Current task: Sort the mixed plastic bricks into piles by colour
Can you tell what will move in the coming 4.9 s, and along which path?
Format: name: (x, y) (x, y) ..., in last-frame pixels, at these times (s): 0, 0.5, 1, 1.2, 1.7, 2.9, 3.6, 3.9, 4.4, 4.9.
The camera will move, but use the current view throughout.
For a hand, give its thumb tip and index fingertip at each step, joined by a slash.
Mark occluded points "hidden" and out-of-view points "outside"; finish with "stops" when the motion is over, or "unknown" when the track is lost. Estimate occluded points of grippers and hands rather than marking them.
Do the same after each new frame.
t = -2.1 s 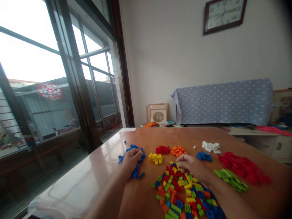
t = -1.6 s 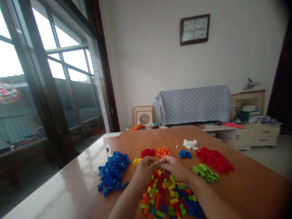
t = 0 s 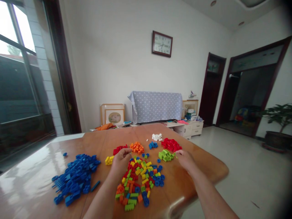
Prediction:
left hand: (133, 154)/(132, 151) (133, 153)/(133, 152) (135, 155)/(134, 153) (136, 155)/(135, 154) (138, 158)/(138, 155) (125, 149)/(123, 147) (126, 152)/(126, 149) (126, 151)/(125, 149) (125, 149)/(123, 149) (125, 149)/(122, 149)
right hand: (176, 153)/(175, 156) (176, 156)/(176, 160) (172, 161)/(174, 162) (171, 162)/(173, 164) (171, 159)/(172, 160) (171, 155)/(171, 155) (160, 163)/(160, 165) (157, 164)/(157, 168) (162, 161)/(161, 163) (159, 169)/(158, 170)

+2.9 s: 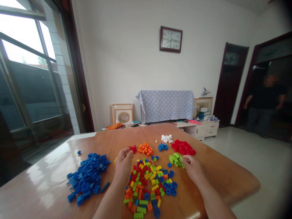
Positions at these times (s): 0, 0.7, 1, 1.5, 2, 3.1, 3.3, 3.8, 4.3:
left hand: (133, 150)/(131, 148) (135, 154)/(134, 151) (135, 153)/(133, 151) (133, 151)/(132, 150) (133, 151)/(131, 150) (131, 164)/(133, 164) (133, 167)/(135, 167) (133, 168)/(136, 166) (136, 170)/(140, 169)
right hand: (183, 159)/(183, 158) (171, 167)/(171, 169) (168, 169)/(168, 172) (173, 165)/(172, 167) (170, 175)/(169, 175) (153, 158)/(152, 161) (153, 158)/(152, 161) (152, 159)/(151, 161) (153, 168)/(149, 168)

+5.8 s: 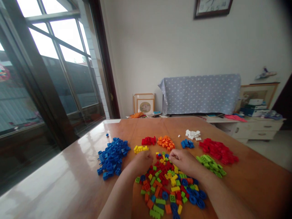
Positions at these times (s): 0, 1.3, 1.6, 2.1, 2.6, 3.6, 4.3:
small lime green brick: hidden hidden hidden (162, 160) (176, 155) (211, 169) (204, 168)
left hand: (151, 160)/(153, 163) (154, 171)/(156, 167) (154, 168)/(156, 167) (161, 156)/(160, 156) (164, 156)/(164, 155) (175, 163)/(173, 162) (177, 172)/(177, 168)
right hand: (171, 157)/(172, 161) (169, 160)/(170, 162) (169, 159)/(169, 162) (163, 164)/(159, 157) (177, 156)/(175, 156) (212, 171)/(212, 171) (208, 171)/(205, 170)

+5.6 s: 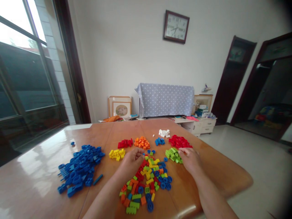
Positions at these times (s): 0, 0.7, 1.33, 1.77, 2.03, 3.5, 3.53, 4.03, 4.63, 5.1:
small blue ring brick: (166, 159) (166, 159) (166, 161) (146, 155) hidden hidden hidden hidden hidden hidden
left hand: (145, 157)/(145, 154) (134, 149)/(133, 148) (131, 149)/(130, 149) (147, 161)/(145, 167) unknown
right hand: (180, 152)/(179, 151) (168, 161)/(165, 160) (168, 163)/(167, 163) (148, 162)/(146, 162) (152, 162)/(152, 156) (169, 166)/(167, 163) (169, 166)/(167, 163) (171, 164)/(168, 161) (166, 167)/(164, 165) (166, 166)/(164, 163)

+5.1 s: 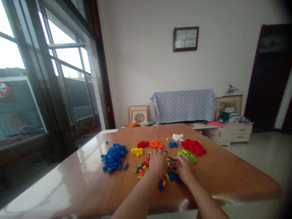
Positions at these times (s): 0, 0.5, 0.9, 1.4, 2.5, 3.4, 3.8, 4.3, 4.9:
long teal-blue brick: (126, 167) (126, 167) (126, 167) (126, 167) (126, 167) (135, 159) (135, 158) (136, 158) hidden
left hand: (167, 160)/(169, 155) (148, 161)/(147, 161) (127, 170)/(125, 171) (129, 167)/(126, 169) (131, 160)/(128, 162) (135, 159)/(131, 162) (136, 159)/(132, 163) (133, 158)/(131, 164) (136, 157)/(133, 161)

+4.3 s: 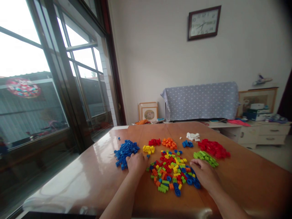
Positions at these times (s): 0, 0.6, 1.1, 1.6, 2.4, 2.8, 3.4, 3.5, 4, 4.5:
pile of mixed-colour bricks: (172, 171) (172, 171) (172, 171) (170, 170) (169, 164) (170, 166) (168, 163) (169, 163) (168, 162) (172, 166)
left hand: (145, 156)/(143, 161) (148, 155)/(145, 158) (156, 169)/(152, 160) (170, 197)/(161, 161) (172, 184)/(162, 161) (172, 184)/(161, 160) (167, 173)/(160, 159) (168, 177)/(160, 159) (169, 176)/(159, 158) (156, 163)/(153, 156)
right hand: (192, 163)/(191, 163) (192, 163)/(191, 163) (192, 161)/(191, 162) (179, 191)/(177, 163) (173, 177)/(176, 161) (172, 179)/(176, 160) (169, 173)/(175, 158) (170, 174)/(175, 159) (172, 170)/(177, 156) (193, 162)/(190, 159)

